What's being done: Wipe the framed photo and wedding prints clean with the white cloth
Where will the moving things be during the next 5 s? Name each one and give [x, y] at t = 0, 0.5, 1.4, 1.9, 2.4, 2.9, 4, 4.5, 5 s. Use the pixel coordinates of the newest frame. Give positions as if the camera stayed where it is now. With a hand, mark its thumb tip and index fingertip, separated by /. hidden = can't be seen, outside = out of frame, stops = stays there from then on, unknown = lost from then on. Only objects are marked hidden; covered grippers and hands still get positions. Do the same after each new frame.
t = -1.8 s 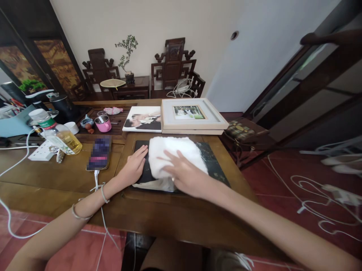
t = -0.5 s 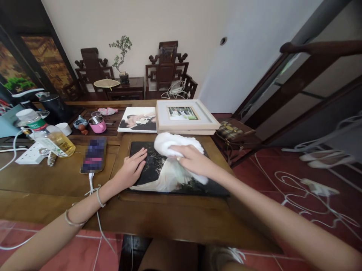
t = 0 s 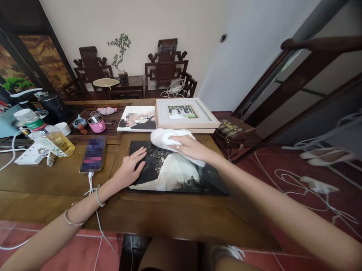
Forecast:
white cloth: [176, 143] [205, 168] [203, 153] [203, 163] [201, 159] [192, 165] [179, 148] [179, 184] [176, 143]
right hand: [172, 145]/[167, 148] [217, 192]/[200, 192] [210, 171]/[198, 172] [217, 182]/[211, 186] [209, 181]/[195, 180] [205, 184]/[191, 187] [183, 162]/[170, 163] [196, 212]/[172, 213] [174, 156]/[163, 153]

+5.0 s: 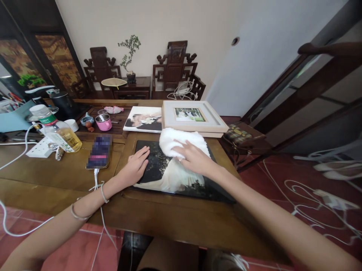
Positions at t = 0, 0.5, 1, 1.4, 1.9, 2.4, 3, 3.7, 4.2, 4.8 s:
white cloth: [183, 145] [180, 190] [174, 141] [182, 185] [182, 153] [185, 188] [155, 143] [209, 147] [218, 197] [208, 146]
right hand: [179, 158]/[169, 154] [196, 219]/[171, 218] [170, 150]/[160, 149] [197, 210]/[174, 209] [177, 170]/[164, 163] [199, 218]/[177, 216] [147, 146]/[145, 149] [206, 151]/[207, 155] [236, 225]/[217, 216] [204, 150]/[205, 154]

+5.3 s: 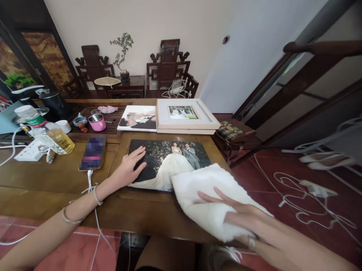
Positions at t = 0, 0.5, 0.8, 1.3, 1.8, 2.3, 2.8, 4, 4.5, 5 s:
white cloth: [215, 199] [193, 143] [195, 167] [180, 147] [180, 185] [176, 140] [176, 191] [176, 147] [174, 179] [148, 142]
right hand: [233, 229]/[214, 221] [194, 154]/[185, 154] [207, 191]/[188, 190] [188, 161]/[174, 164] [199, 212]/[177, 214] [175, 154]/[164, 153] [195, 220]/[169, 221] [170, 164]/[159, 157] [182, 204]/[165, 201] [140, 143]/[136, 145]

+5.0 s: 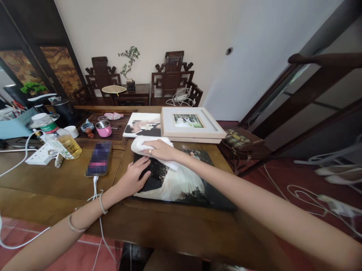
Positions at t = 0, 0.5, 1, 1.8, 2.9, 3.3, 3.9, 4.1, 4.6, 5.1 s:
white cloth: [154, 149] [207, 155] [211, 175] [217, 189] [217, 201] [201, 151] [190, 169] [189, 151] [185, 191] [184, 149]
right hand: [146, 150]/[142, 152] [203, 158]/[199, 160] [216, 197]/[209, 201] [228, 216]/[217, 219] [235, 232]/[221, 235] [199, 162]/[193, 165] [196, 189]/[184, 189] [182, 164]/[176, 164] [195, 216]/[180, 217] [178, 158]/[172, 159]

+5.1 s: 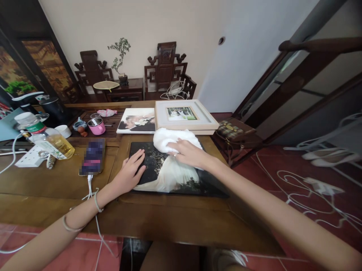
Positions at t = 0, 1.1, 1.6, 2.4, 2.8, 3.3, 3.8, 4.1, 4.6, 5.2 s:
white cloth: [177, 143] [169, 150] [178, 158] [182, 160] [150, 146] [199, 145] [202, 177] [198, 157] [208, 170] [198, 144]
right hand: [171, 152]/[166, 153] [164, 164]/[159, 167] [176, 174]/[167, 174] [188, 176]/[181, 178] [140, 146]/[140, 149] [193, 149]/[194, 154] [207, 201]/[208, 208] [200, 173]/[199, 178] [212, 192]/[214, 198] [189, 152]/[199, 156]

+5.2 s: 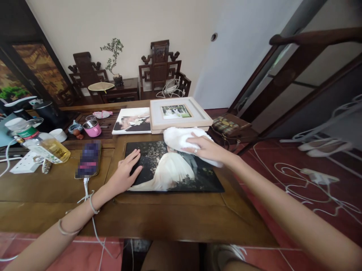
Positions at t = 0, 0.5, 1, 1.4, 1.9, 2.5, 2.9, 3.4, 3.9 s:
white cloth: [191, 142] [200, 185] [186, 145] [194, 178] [181, 145] [174, 176] [171, 143] [167, 177] [168, 159]
right hand: [183, 150]/[192, 153] [207, 211]/[205, 216] [180, 152]/[189, 157] [199, 201]/[194, 206] [176, 156]/[175, 160] [184, 199]/[180, 205] [163, 153]/[161, 156] [172, 200]/[163, 200] [163, 179]/[155, 177]

